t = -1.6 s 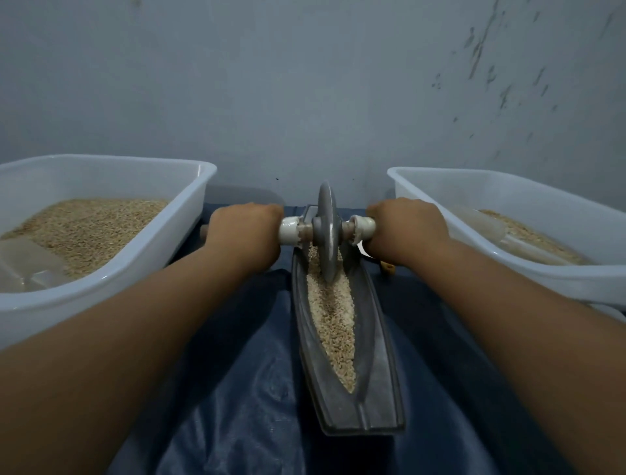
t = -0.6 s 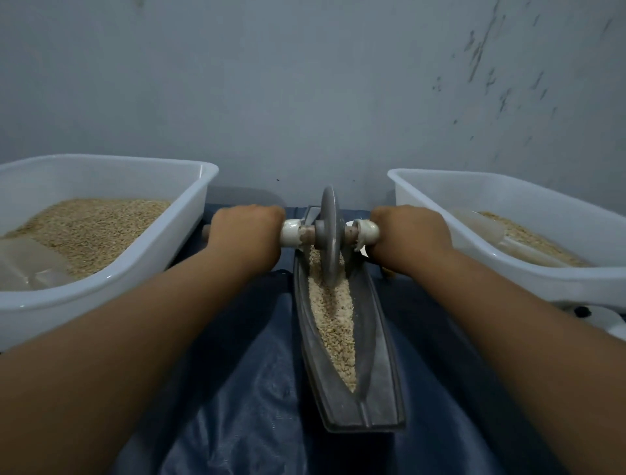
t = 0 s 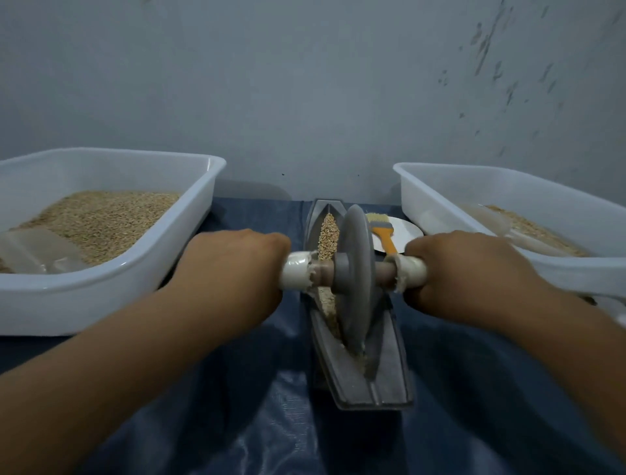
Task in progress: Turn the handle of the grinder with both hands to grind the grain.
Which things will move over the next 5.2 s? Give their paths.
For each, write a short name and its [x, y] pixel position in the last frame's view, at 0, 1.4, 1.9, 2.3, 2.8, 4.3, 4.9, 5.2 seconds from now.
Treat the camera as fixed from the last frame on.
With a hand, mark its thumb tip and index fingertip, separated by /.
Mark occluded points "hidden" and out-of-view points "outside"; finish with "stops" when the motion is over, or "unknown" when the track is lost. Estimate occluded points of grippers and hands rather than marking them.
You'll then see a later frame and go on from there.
metal grinding wheel with wooden axle handles: [355, 274] [338, 224] [363, 282] [338, 218] [364, 284] [337, 222] [358, 279] [336, 222]
left hand: [272, 275]/[269, 268] [276, 225]/[281, 220] [260, 279]/[262, 273] [276, 216]/[281, 212] [254, 291]/[252, 284] [270, 219]/[274, 215] [260, 269]/[256, 269] [264, 219]/[269, 215]
right hand: [412, 286]/[424, 281] [391, 236]/[396, 229] [429, 300]/[440, 294] [388, 227]/[396, 225] [437, 303]/[456, 295] [390, 228]/[399, 225] [428, 297]/[438, 291] [395, 227]/[400, 223]

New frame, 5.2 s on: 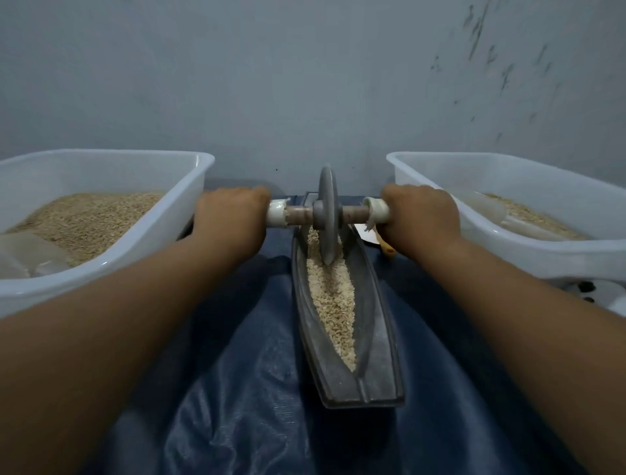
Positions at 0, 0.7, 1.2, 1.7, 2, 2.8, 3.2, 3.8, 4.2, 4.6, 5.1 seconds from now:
metal grinding wheel with wooden axle handles: [328, 214] [344, 262] [332, 236] [343, 253] [329, 213] [329, 228] [336, 242] [332, 220] [340, 239] [342, 265] [334, 225]
left hand: [254, 214]/[258, 210] [247, 258]/[246, 256] [254, 238]/[258, 233] [249, 252]/[251, 248] [256, 213]/[261, 210] [260, 236]/[264, 229] [264, 243]/[265, 236] [265, 221]/[270, 216] [268, 236]/[270, 230] [255, 268]/[251, 264] [266, 230]/[269, 222]
right hand: [388, 217]/[393, 213] [414, 273]/[424, 269] [393, 245]/[399, 234] [407, 266]/[416, 261] [392, 215]/[397, 215] [386, 241]/[390, 230] [391, 249]/[397, 245] [384, 234]/[388, 225] [392, 249]/[399, 247] [406, 269]/[416, 264] [381, 239]/[384, 231]

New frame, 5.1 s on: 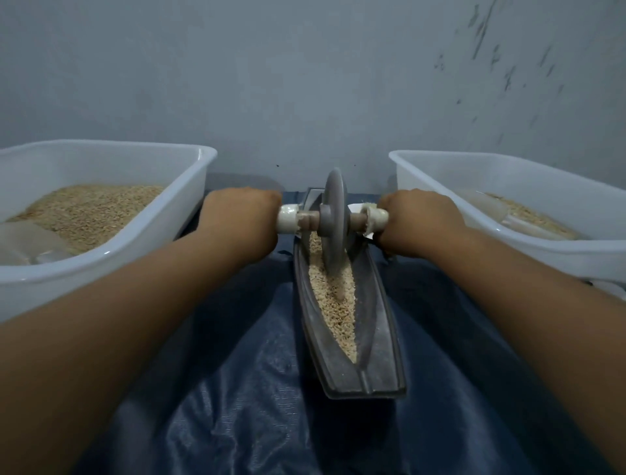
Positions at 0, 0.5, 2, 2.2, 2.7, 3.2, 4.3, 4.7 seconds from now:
metal grinding wheel with wooden axle handles: [335, 220] [347, 263] [334, 221] [338, 247] [337, 222] [347, 249] [353, 265] [333, 220]
left hand: [268, 223]/[271, 216] [275, 285]/[255, 261] [275, 225]/[272, 218] [270, 251]/[266, 246] [275, 224]/[274, 217] [276, 251]/[277, 243] [272, 264]/[264, 260] [277, 220]/[277, 214]
right hand: [382, 236]/[385, 227] [405, 268]/[420, 264] [385, 238]/[387, 228] [395, 255]/[401, 252] [382, 240]/[384, 230] [395, 273]/[402, 263] [413, 290]/[423, 281] [380, 235]/[382, 229]

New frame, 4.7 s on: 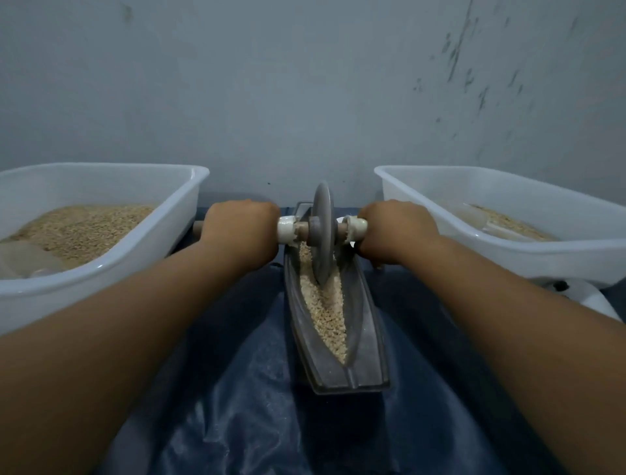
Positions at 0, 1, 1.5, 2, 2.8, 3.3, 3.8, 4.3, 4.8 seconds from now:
metal grinding wheel with wooden axle handles: [322, 231] [329, 225] [351, 274] [325, 224] [322, 226] [335, 272] [323, 224] [342, 274] [326, 221]
left hand: [268, 233]/[268, 226] [274, 224]/[278, 217] [259, 284]/[251, 273] [273, 225]/[275, 219] [272, 229]/[272, 222] [263, 285]/[255, 278] [272, 228]/[272, 220] [257, 288]/[248, 276] [268, 218]/[273, 212]
right hand: [368, 244]/[369, 238] [362, 236]/[371, 233] [410, 296]/[420, 287] [365, 238]/[369, 230] [361, 234]/[367, 227] [394, 292]/[401, 281] [369, 232]/[368, 225] [425, 288]/[407, 275] [371, 238]/[372, 231]

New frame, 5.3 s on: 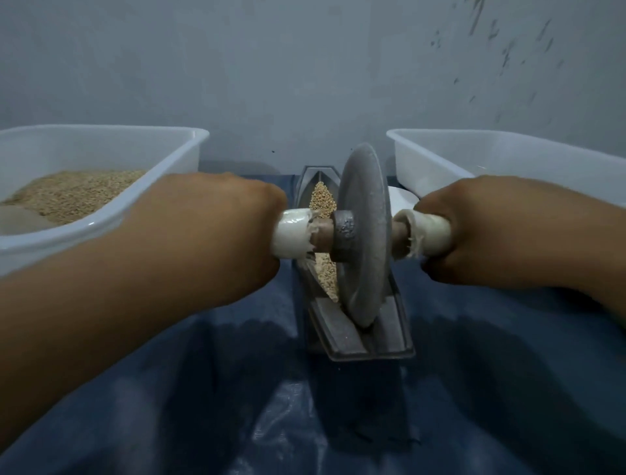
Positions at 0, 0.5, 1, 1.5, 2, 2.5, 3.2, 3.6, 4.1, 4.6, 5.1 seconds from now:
metal grinding wheel with wooden axle handles: [362, 235] [336, 188] [360, 238] [332, 194] [351, 236] [334, 197] [332, 202] [338, 208] [337, 212] [347, 215] [336, 207]
left hand: [252, 246]/[248, 232] [274, 189]/[280, 182] [261, 238]/[259, 228] [271, 196]/[274, 190] [256, 254]/[255, 239] [274, 199]/[276, 191] [273, 205]/[271, 199] [273, 209]/[270, 204] [270, 217]/[267, 209] [271, 214]/[270, 205] [280, 214]/[274, 207]
right hand: [434, 265]/[438, 255] [388, 207]/[388, 196] [433, 268]/[433, 256] [390, 209]/[392, 195] [428, 266]/[430, 249] [389, 212]/[394, 199] [390, 214]/[392, 201] [396, 220]/[398, 210] [395, 224]/[402, 216] [404, 240]/[407, 232] [390, 220]/[389, 211]

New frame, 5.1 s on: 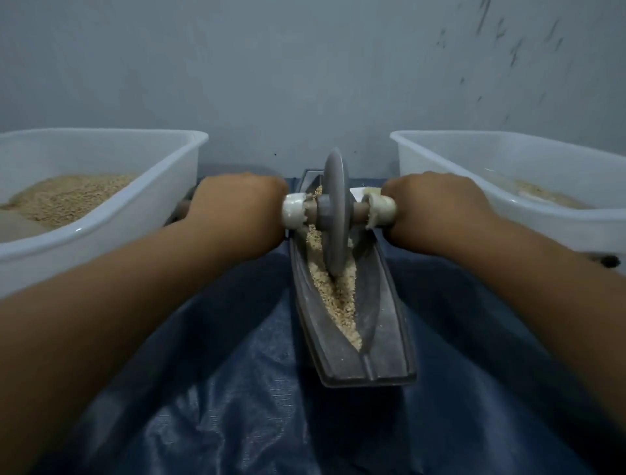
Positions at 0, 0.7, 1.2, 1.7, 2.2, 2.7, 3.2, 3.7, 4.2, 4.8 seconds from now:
metal grinding wheel with wooden axle handles: [335, 212] [357, 247] [334, 197] [356, 248] [334, 197] [349, 245] [332, 200] [345, 235] [330, 210] [343, 241]
left hand: [278, 220]/[271, 212] [251, 259]/[249, 245] [273, 197]/[277, 190] [245, 264]/[246, 249] [274, 197]/[278, 189] [259, 248]/[255, 239] [270, 204]/[275, 195] [272, 226]/[270, 216] [277, 218]/[274, 203] [269, 238]/[261, 229]
right hand: [392, 225]/[392, 216] [446, 272]/[448, 261] [392, 213]/[395, 200] [448, 272]/[447, 259] [392, 214]/[391, 204] [430, 271]/[429, 260] [394, 219]/[395, 206] [409, 254]/[413, 247] [390, 215]/[388, 208] [414, 254]/[424, 246]

